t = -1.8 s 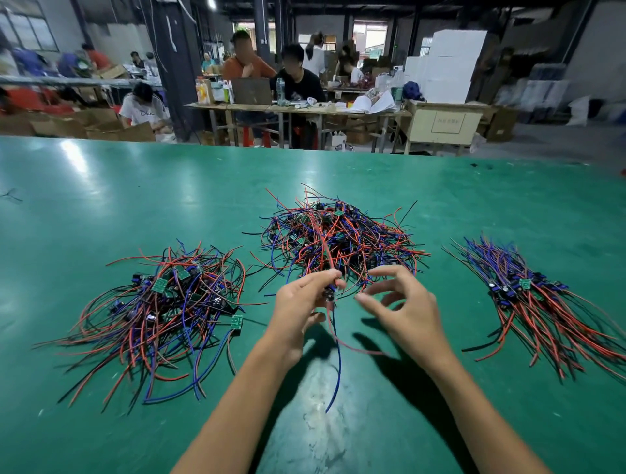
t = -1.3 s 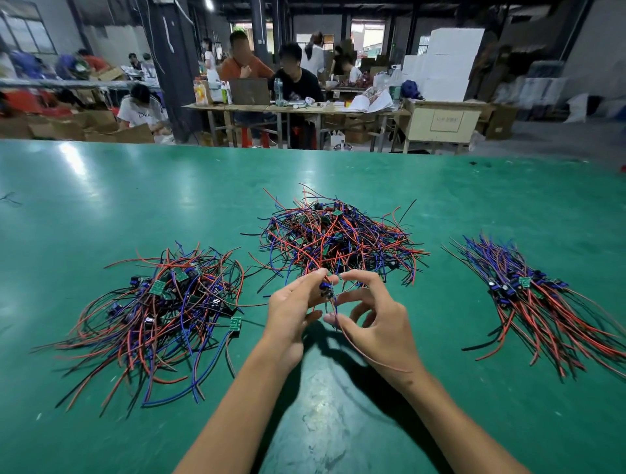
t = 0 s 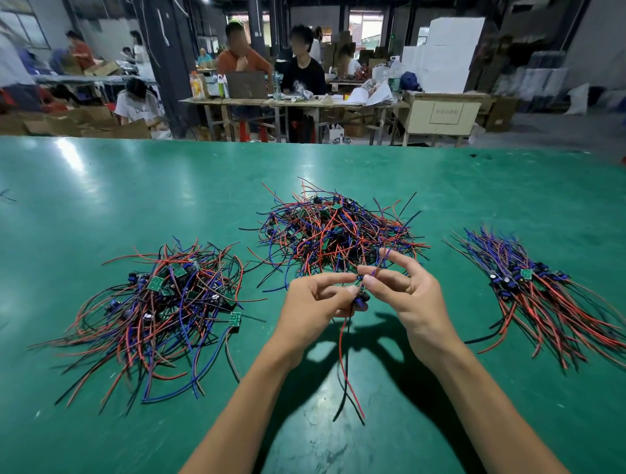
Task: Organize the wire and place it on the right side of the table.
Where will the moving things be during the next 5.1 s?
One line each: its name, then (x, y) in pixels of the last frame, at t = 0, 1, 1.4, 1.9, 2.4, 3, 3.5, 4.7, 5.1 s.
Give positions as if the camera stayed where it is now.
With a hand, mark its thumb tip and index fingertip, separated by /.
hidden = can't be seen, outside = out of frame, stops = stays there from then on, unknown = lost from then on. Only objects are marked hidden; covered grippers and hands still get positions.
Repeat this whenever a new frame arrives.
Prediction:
wired circuit board with red, black and blue leads: (359, 299) (357, 308) (357, 312) (362, 308) (358, 310) (351, 316) (362, 326) (351, 299) (356, 284)
left hand: (353, 289)/(357, 279) (356, 297)/(359, 300) (355, 301)/(362, 300) (362, 306)/(365, 301) (352, 303)/(366, 298) (359, 296)/(367, 303) (369, 316)/(372, 328) (347, 288)/(353, 305) (342, 279)/(343, 283)
right hand: (365, 279)/(376, 254) (361, 283)/(360, 270) (361, 286)/(358, 274) (367, 281)/(367, 275) (372, 272)/(369, 270) (361, 284)/(346, 286) (390, 277)/(376, 274) (381, 271)/(376, 264) (391, 266)/(389, 253)

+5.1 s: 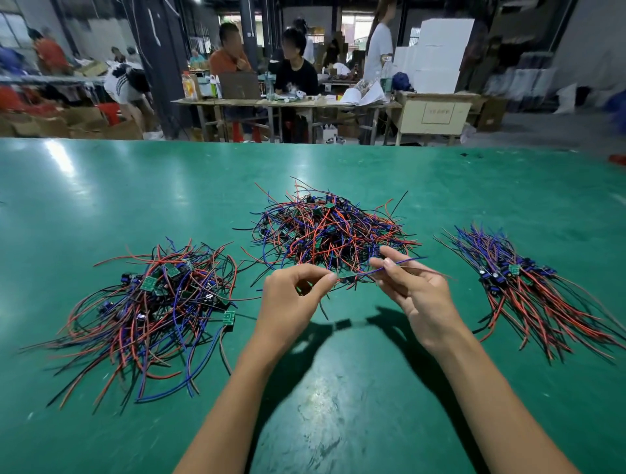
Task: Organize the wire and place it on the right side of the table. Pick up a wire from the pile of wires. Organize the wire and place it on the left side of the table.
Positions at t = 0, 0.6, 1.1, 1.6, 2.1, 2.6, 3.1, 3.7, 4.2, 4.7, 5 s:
wired circuit board with red, black and blue leads: (348, 281) (347, 280) (404, 253) (514, 249) hidden hidden hidden hidden hidden hidden hidden
wired circuit board with red, black and blue leads: hidden hidden hidden hidden hidden hidden (384, 260) (325, 289) (225, 265) (199, 282) hidden
left hand: (334, 276)/(335, 280) (330, 269)/(328, 283) (338, 276)/(337, 292) (332, 277)/(339, 296) (330, 280)/(336, 300) (330, 283)/(333, 301) (330, 285)/(333, 302) (317, 268)/(341, 275) (221, 243)/(224, 225) (189, 241)/(219, 223) (131, 272)/(209, 195)
right hand: (383, 263)/(380, 250) (384, 261)/(385, 252) (440, 229)/(441, 221) (499, 220)/(492, 216) (469, 221)/(470, 207) (411, 272)/(427, 269) (401, 275)/(401, 278) (324, 300)/(329, 302) (378, 266)/(381, 259) (392, 273)/(394, 277) (401, 274)/(399, 282)

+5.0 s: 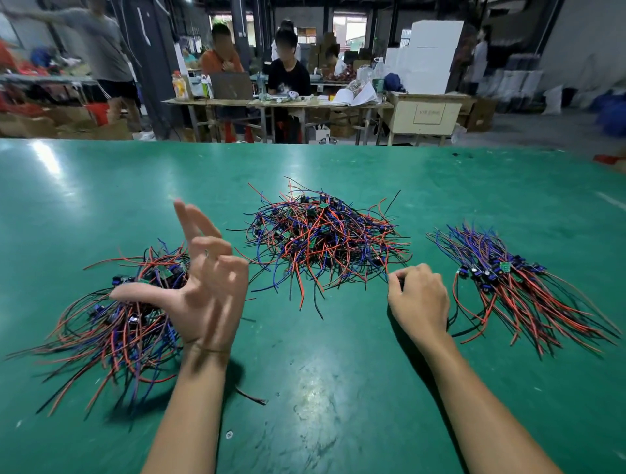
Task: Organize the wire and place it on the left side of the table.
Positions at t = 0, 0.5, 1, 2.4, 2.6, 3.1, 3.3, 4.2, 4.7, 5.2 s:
wired circuit board with red, black and blue leads: hidden hidden hidden (359, 266) (359, 270) (352, 287) (340, 293) (351, 297) (347, 293) (344, 296)
left hand: (124, 274)/(203, 196) (330, 275)/(343, 278) (343, 290)/(352, 293) (345, 292)/(353, 274) (336, 290)/(348, 280) (339, 283)/(344, 276) (325, 274)/(328, 270) (332, 298)/(345, 290) (342, 299)/(346, 285) (325, 276)/(312, 266)
right hand: (395, 273)/(394, 280) (368, 267)/(369, 282) (339, 292)/(344, 313) (346, 287)/(350, 292) (342, 285)/(346, 294) (366, 271)/(363, 266) (375, 270)/(373, 269) (378, 265)/(367, 270) (365, 268)/(365, 274) (343, 295)/(354, 292)

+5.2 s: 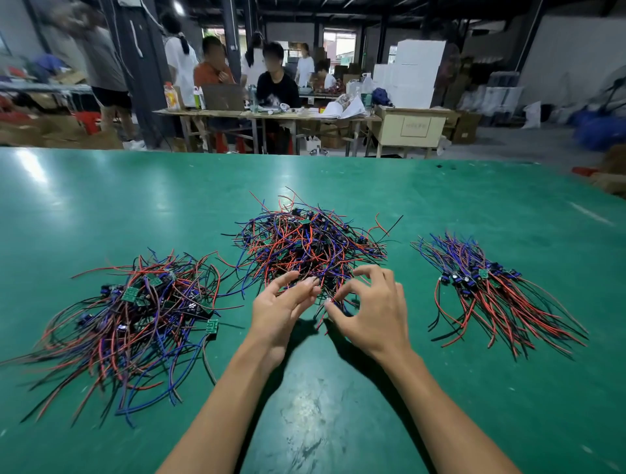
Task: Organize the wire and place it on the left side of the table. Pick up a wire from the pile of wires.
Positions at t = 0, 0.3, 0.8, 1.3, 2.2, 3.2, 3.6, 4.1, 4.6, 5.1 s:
wired circuit board with red, black and blue leads: (330, 302) (332, 300) (358, 279) (349, 274) (168, 254) hidden hidden hidden hidden hidden
wired circuit board with red, black and blue leads: hidden hidden hidden hidden hidden hidden hidden (315, 240) (350, 251) (299, 247)
left hand: (312, 283)/(299, 274) (309, 277)/(304, 272) (339, 282)/(350, 279) (326, 283)/(334, 280) (151, 265)/(155, 252) (254, 272)/(254, 259) (312, 304)/(314, 281) (285, 293)/(301, 285) (311, 273)/(303, 251) (272, 257)/(271, 252)
right hand: (329, 301)/(340, 298) (331, 304)/(337, 300) (371, 261)/(363, 286) (358, 265)/(342, 278) (334, 298)/(334, 279) (358, 292)/(352, 267) (358, 277)/(352, 266) (314, 240)/(309, 238) (370, 248)/(363, 240) (356, 263)/(349, 253)

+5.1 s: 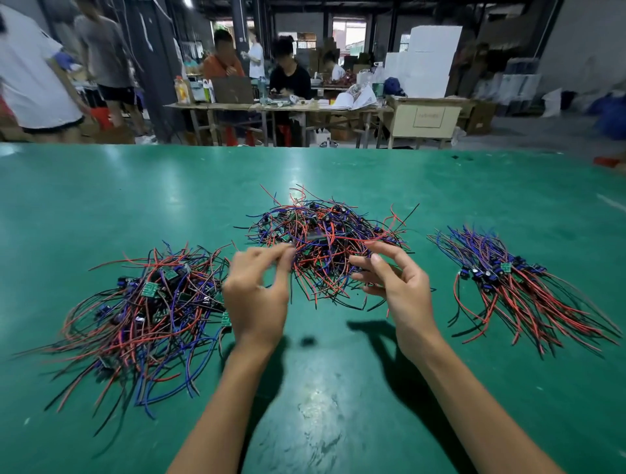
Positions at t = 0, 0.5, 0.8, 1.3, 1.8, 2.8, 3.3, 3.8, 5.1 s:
wired circuit board with red, black and blue leads: (315, 239) (156, 272) hidden hidden hidden hidden hidden hidden hidden
wired circuit board with red, black and blue leads: hidden hidden (333, 246) (298, 257) (225, 226) hidden hidden hidden hidden
wired circuit board with red, black and blue leads: hidden hidden hidden hidden hidden (298, 269) (301, 258) (348, 277) hidden
left hand: (288, 249)/(286, 244) (169, 290)/(155, 273) (215, 267)/(218, 252) (294, 261)/(298, 260) (224, 236)/(217, 225) (298, 265)/(306, 269) (305, 269)/(309, 264) (325, 285)/(336, 273) (282, 287)/(270, 262)
right hand: (374, 256)/(367, 245) (339, 239)/(338, 235) (337, 242)/(340, 241) (305, 297)/(310, 299) (323, 294)/(319, 296) (295, 323)/(305, 322) (292, 325)/(304, 332) (357, 263)/(342, 265) (357, 293)/(355, 290)

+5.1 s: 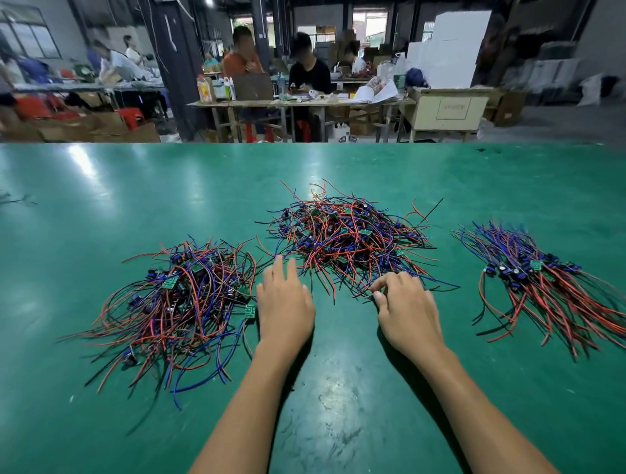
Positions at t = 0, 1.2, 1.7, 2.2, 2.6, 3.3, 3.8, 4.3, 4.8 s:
wired circuit board with red, black and blue leads: hidden (357, 269) (330, 271) (185, 256) hidden hidden hidden hidden hidden
wired circuit board with red, black and blue leads: hidden hidden hidden hidden hidden hidden hidden (351, 266) (337, 267)
left hand: (303, 281)/(291, 257) (333, 255)/(336, 276) (326, 258)/(326, 249) (221, 269)/(211, 260) (315, 280)/(308, 268) (309, 289)/(314, 283) (292, 284)/(300, 272) (366, 310)/(366, 303) (333, 265)/(346, 267)
right hand: (378, 288)/(376, 285) (361, 274)/(352, 266) (338, 287)/(326, 289) (359, 286)/(359, 281) (377, 276)/(376, 281) (369, 289)/(362, 284) (372, 285)/(369, 274) (361, 271)/(350, 271) (338, 305)/(342, 294)

